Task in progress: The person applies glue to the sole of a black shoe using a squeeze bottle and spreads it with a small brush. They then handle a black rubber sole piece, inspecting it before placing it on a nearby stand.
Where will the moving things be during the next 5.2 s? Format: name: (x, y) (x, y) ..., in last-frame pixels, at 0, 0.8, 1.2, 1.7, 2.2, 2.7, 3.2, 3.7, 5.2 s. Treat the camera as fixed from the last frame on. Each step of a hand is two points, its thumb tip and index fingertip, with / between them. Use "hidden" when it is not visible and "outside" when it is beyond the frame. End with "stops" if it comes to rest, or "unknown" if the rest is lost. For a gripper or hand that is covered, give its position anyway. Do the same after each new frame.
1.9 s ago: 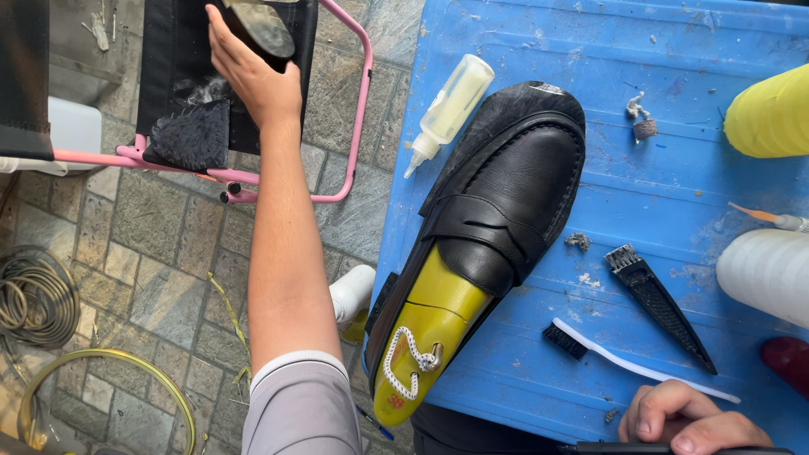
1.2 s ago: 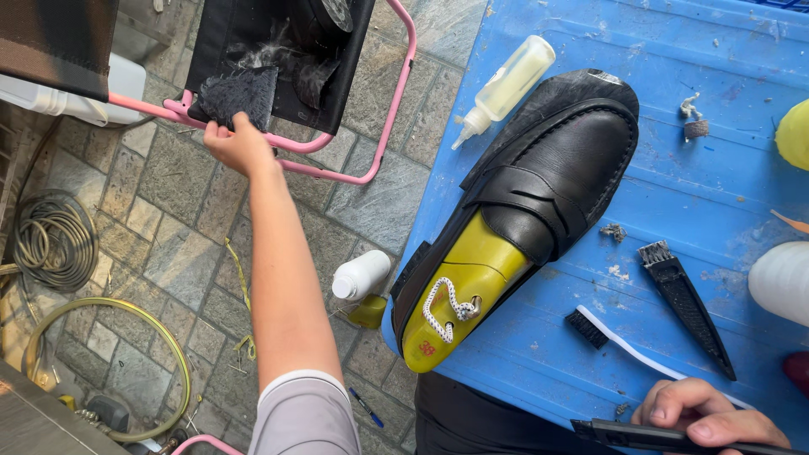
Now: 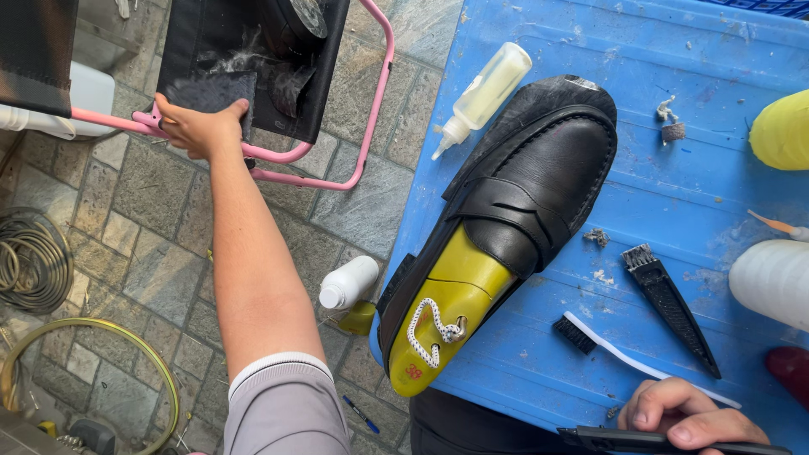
black rubber sole piece: (212, 99) (209, 308) outside outside outside outside outside outside outside
small black brush: (664, 442) outside outside outside outside outside outside outside outside
left hand: (241, 107)/(158, 98) (210, 313)/(180, 259) outside outside outside outside outside outside outside
right hand: (704, 443)/(676, 427) outside outside outside outside outside outside outside outside

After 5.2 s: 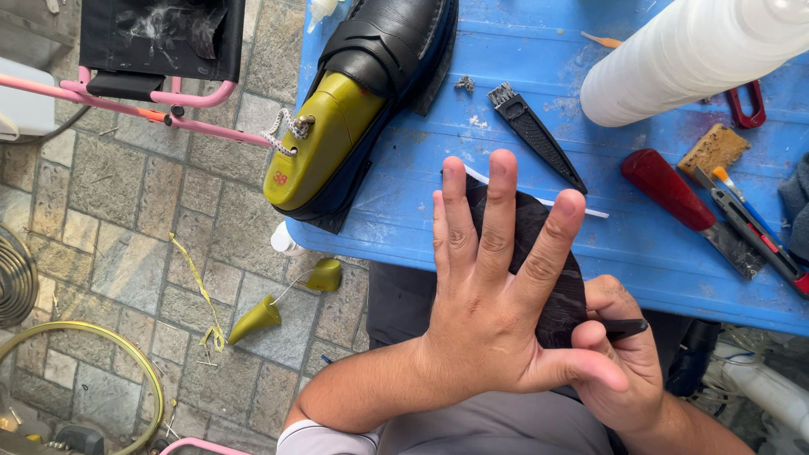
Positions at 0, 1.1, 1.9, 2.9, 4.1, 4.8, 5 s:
black rubber sole piece: (537, 259) (524, 256) (500, 271) (552, 289) (533, 263) stops
small black brush: (617, 327) (643, 304) (614, 301) (666, 285) (644, 294) stops
left hand: (630, 393)/(573, 205) (422, 378)/(539, 369) (435, 330)/(651, 370) (499, 285)/(493, 233) (493, 258)/(480, 219) (503, 253)/(484, 214) (510, 259)/(491, 215)
right hand: (598, 330)/(570, 316) (620, 306)/(596, 308) (605, 312)/(586, 293) (653, 290)/(609, 288) (582, 298)/(592, 285) stops

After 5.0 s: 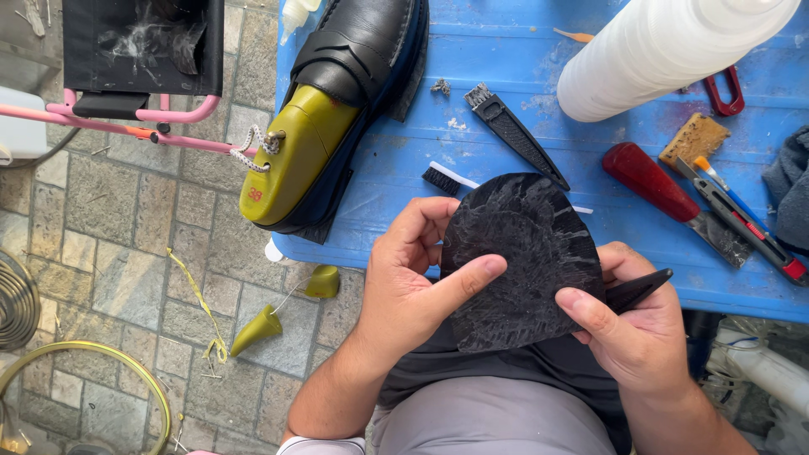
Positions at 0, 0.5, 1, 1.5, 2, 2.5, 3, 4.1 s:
black rubber sole piece: (521, 263) (519, 260) (522, 257) (539, 247) (532, 239) (527, 276) (510, 264) (146, 96)
small black brush: (629, 292) (626, 290) (632, 286) (652, 276) (647, 278) (588, 330) (614, 307) (531, 258)
left hand: (493, 263)/(472, 219) (501, 250)/(480, 215) (504, 250)/(482, 213) (481, 227)/(471, 180) (482, 236)/(447, 170) (580, 304)/(502, 173) (419, 348)/(355, 221) (119, 108)/(131, 105)
right hand: (569, 297)/(578, 285) (568, 293)/(577, 281) (572, 290)/(580, 276) (606, 317)/(594, 244) (576, 315)/(581, 244) (532, 348)/(542, 277) (552, 343)/(549, 268) (538, 261)/(503, 229)

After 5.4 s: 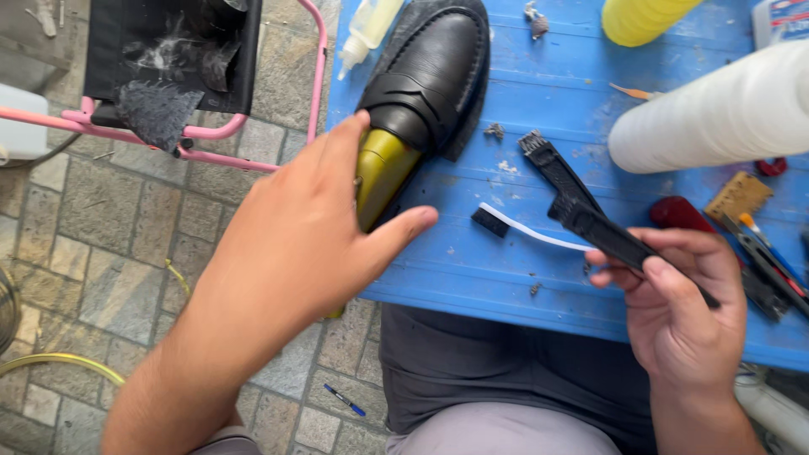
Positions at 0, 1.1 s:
black loafer with yellow shoe last: (417, 114) (470, 373)
small black brush: (626, 246) (681, 255)
left hand: (422, 214)/(356, 108) outside/(428, 375)
right hand: (662, 261)/(659, 248) outside/(514, 359)

